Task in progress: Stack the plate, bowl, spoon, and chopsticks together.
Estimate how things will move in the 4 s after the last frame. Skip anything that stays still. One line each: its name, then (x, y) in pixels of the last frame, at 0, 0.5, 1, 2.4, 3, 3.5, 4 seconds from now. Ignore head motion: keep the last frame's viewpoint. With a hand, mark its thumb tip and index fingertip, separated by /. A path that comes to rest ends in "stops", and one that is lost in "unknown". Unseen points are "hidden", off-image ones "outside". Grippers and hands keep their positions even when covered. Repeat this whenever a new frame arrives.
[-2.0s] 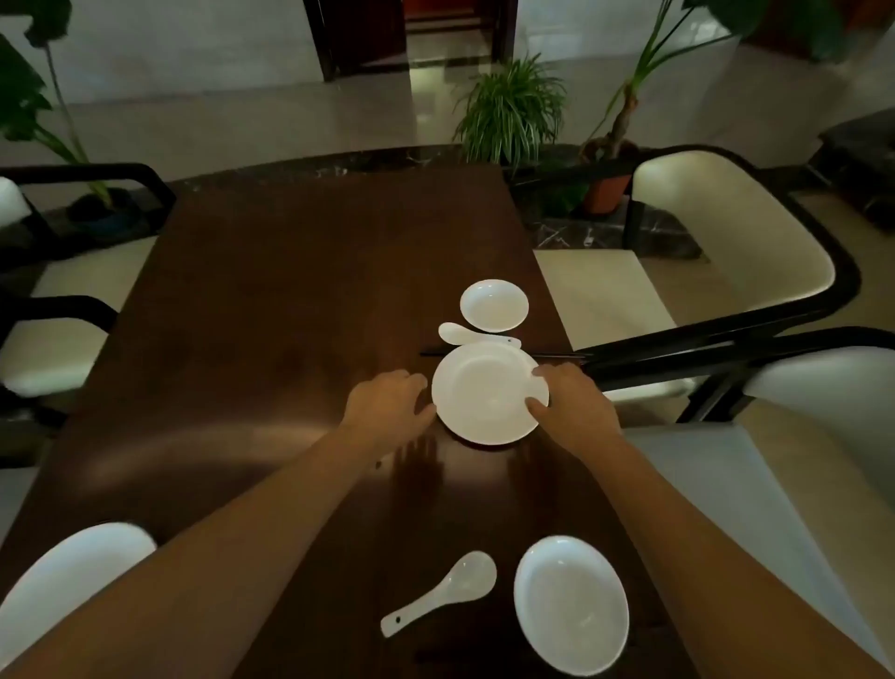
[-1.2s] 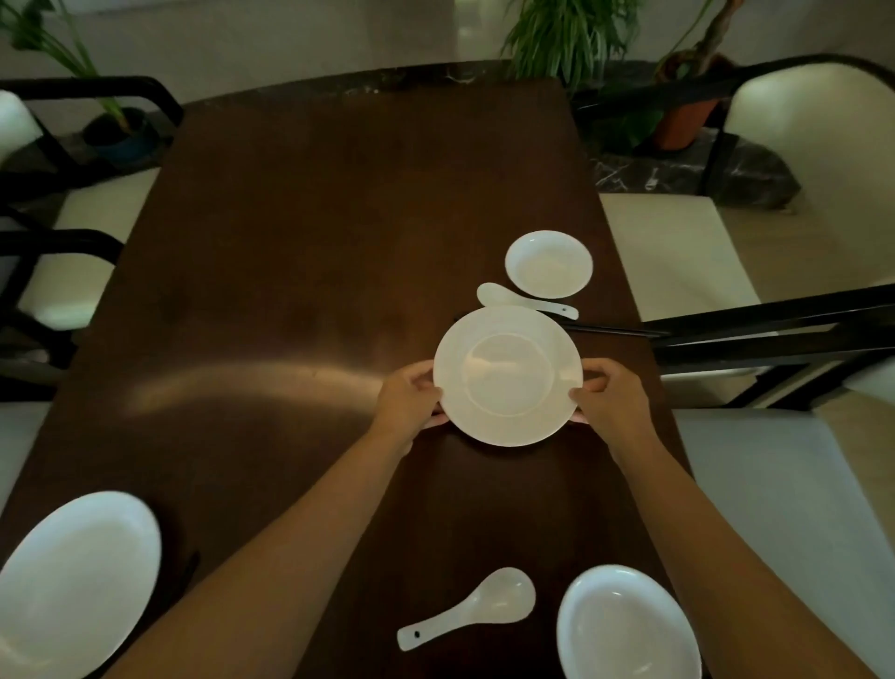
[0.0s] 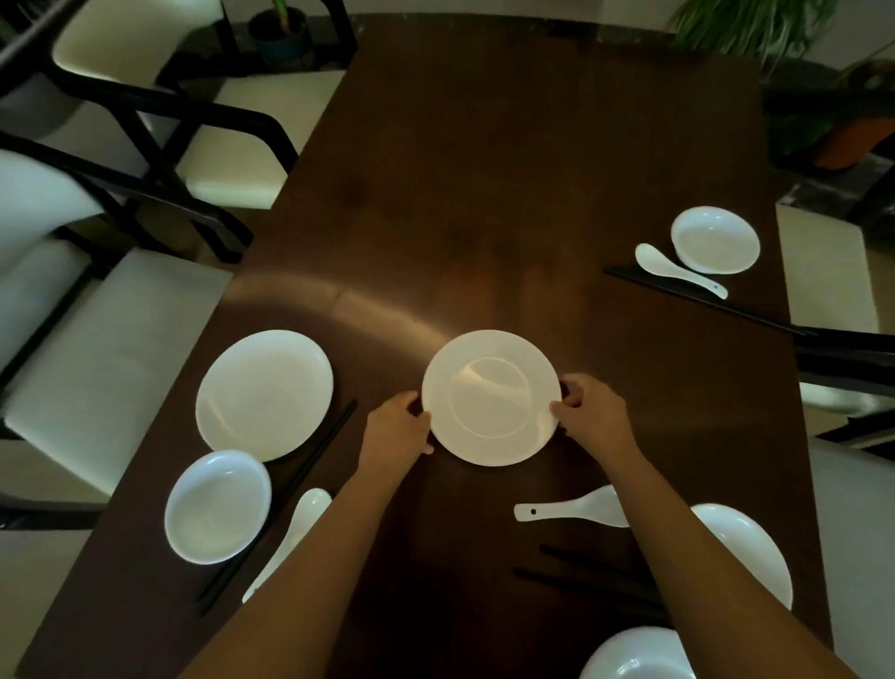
white plate: (264, 395) (264, 395) (267, 397) (485, 389) (491, 398) (471, 431) (461, 453)
left hand: (428, 410)/(421, 394) (215, 402)/(217, 355) (215, 442)/(218, 380) (419, 378)/(435, 347) (432, 385)/(438, 363) (411, 432)/(408, 411) (420, 524)/(430, 472)
right hand: (551, 402)/(556, 381) (333, 370)/(328, 325) (318, 383)/(313, 353) (544, 387)/(546, 365) (556, 399)/(559, 367) (533, 432)/(532, 403) (539, 548)/(548, 513)

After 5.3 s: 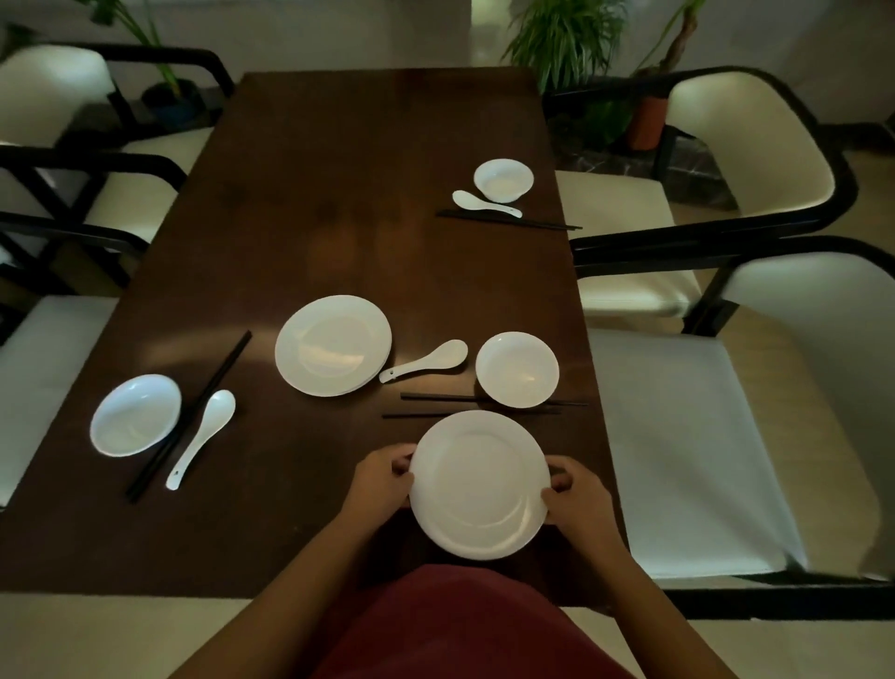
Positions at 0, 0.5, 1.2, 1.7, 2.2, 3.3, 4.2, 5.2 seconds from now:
white plate: (480, 484) (374, 389) (343, 353) stops
small white bowl: (136, 414) (136, 414) (136, 414) (136, 414) (136, 414) (160, 386) (335, 334) (333, 336)
left hand: (403, 472)/(426, 449) (292, 386)/(304, 361) (276, 345)/(284, 337) (282, 343)/(284, 337) (211, 360)/(205, 334) (114, 416)/(121, 402) (290, 341)/(296, 326) (296, 347)/(297, 334)
right hand: (543, 486)/(533, 461) (424, 376)/(418, 352) (378, 328)/(382, 316) (378, 347)/(385, 319) (270, 344)/(267, 312) (185, 370)/(181, 356) (360, 336)/(368, 319) (507, 420)/(505, 397)

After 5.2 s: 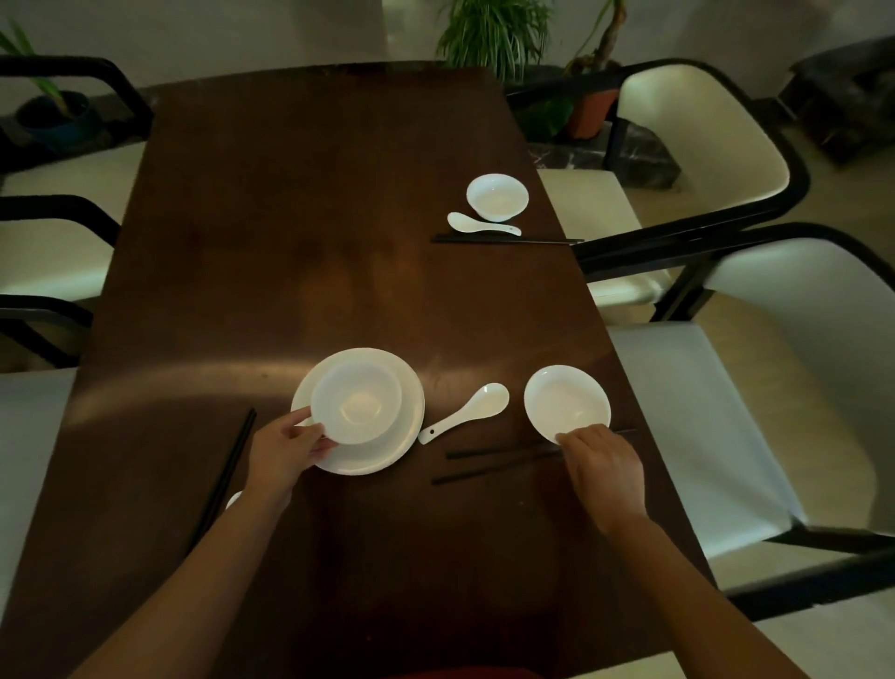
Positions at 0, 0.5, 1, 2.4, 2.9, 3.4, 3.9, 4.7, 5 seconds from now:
small white bowl: (566, 405) (444, 359) (369, 392) hidden hidden (357, 397) (357, 397) hidden hidden
small white bowl: (498, 196) (498, 196) (498, 196) (498, 196) (496, 197) (473, 184) (371, 331) (355, 394) (357, 393)
left hand: (322, 425)/(316, 407) (314, 414)/(317, 412) (323, 412)/(320, 404) (477, 175)/(474, 162) (474, 198)/(468, 190) (438, 180)/(447, 163) (325, 332)/(331, 303) (312, 402)/(306, 380) (278, 444)/(273, 423)
right hand: (570, 466)/(567, 443) (450, 394)/(450, 387) (377, 451)/(370, 422) (516, 180)/(523, 171) (526, 199)/(522, 196) (496, 193)/(498, 178) (411, 326)/(404, 306) (390, 381)/(392, 357) (410, 383)/(412, 367)

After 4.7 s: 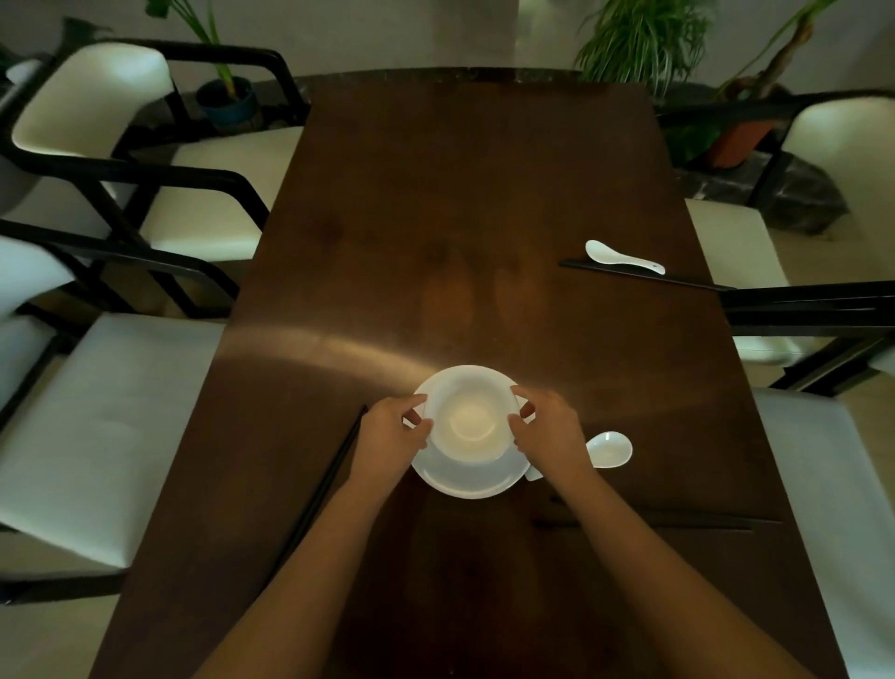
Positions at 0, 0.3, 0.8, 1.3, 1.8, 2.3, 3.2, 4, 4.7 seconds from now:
white ceramic spoon: (345, 514) (345, 514) (345, 514) (343, 538) (492, 466) (537, 456) (548, 332) (560, 302) (576, 328)
white ceramic spoon: (586, 456) (586, 456) (586, 456) (581, 462) (538, 492) (551, 462) (558, 326) (567, 294) (585, 323)
white ceramic spoon: (621, 259) (621, 259) (621, 259) (621, 259) (621, 259) (621, 259) (619, 255) (612, 231) (573, 331)
left hand: (430, 416)/(425, 392) (392, 452)/(388, 428) (358, 539)/(344, 513) (347, 523)/(347, 524) (483, 447)/(498, 451) (541, 447)/(546, 431) (547, 346)/(550, 341) (556, 317)/(560, 306) (572, 339)/(577, 330)
right hand: (508, 411)/(512, 384) (529, 417)/(531, 400) (613, 452)/(624, 431) (626, 451)/(618, 437) (548, 409)/(547, 410) (556, 383)/(556, 379) (647, 266)/(643, 262) (627, 240)/(630, 239) (577, 336)/(590, 345)

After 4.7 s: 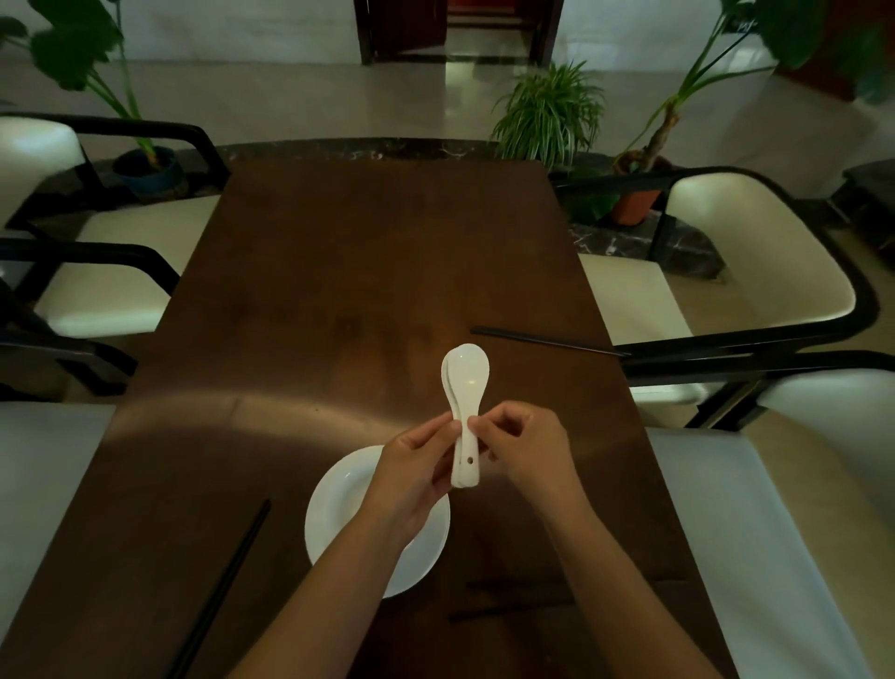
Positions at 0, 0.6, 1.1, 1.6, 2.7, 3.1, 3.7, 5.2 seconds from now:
white ceramic spoon: (460, 414) (397, 488) (345, 495) (342, 502) stops
white ceramic spoon: (461, 413) (397, 486) (345, 495) (343, 502) stops
white ceramic spoon: (467, 410) (400, 483) (346, 492) (343, 500) stops
pair of black chopsticks: (220, 591) (220, 591) (220, 591) (220, 591) (220, 591) (220, 591) (250, 633) (439, 531)
pair of black chopsticks: (552, 595) (552, 595) (552, 595) (552, 595) (552, 595) (552, 595) (552, 595) (577, 612)
left hand: (458, 425)/(466, 413) (382, 512)/(399, 496) (294, 504)/(296, 491) (296, 501)/(295, 491) (211, 528)/(219, 523) outside/(170, 658) outside (475, 592)/(487, 584)
right hand: (463, 420)/(473, 432) (424, 438)/(418, 418) (398, 493)/(397, 480) (400, 494)/(397, 483) (348, 553)/(342, 526) (226, 627)/(192, 593) (202, 617)/(200, 623) (601, 606)/(585, 590)

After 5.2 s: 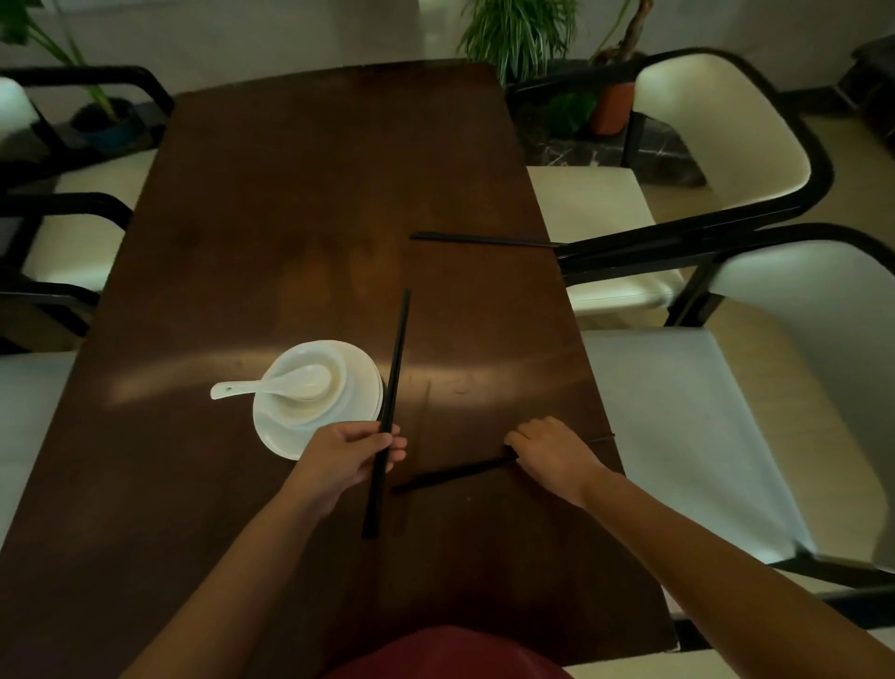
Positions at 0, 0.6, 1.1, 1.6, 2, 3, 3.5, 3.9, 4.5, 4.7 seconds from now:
pair of black chopsticks: (387, 416) (428, 421) (432, 440) (440, 427) (446, 414) (424, 319) (406, 316) (400, 317) (430, 323) (444, 331)
pair of black chopsticks: (496, 462) (475, 443) (452, 431) (461, 417) (450, 424) (430, 328) (413, 324) (407, 325) (435, 327) (449, 335)
pair of black chopsticks: (485, 241) (485, 241) (485, 241) (485, 241) (485, 241) (485, 241) (489, 259) (493, 286) (477, 333) (480, 338)
left hand: (387, 437)/(398, 431) (424, 438)/(437, 440) (436, 451)/(454, 443) (440, 443)/(454, 434) (440, 447)/(456, 439) (432, 348)/(447, 340) (418, 337)/(430, 329) (410, 338)/(423, 330) (431, 342)/(449, 340) (448, 348)/(468, 342)
right hand: (517, 456)/(505, 445) (508, 408)/(505, 415) (484, 384)/(472, 385) (477, 382)/(466, 375) (487, 355)/(495, 346) (512, 248)/(513, 226) (518, 259)/(516, 259) (517, 281)/(515, 283) (520, 275)/(511, 281) (511, 288)/(506, 295)

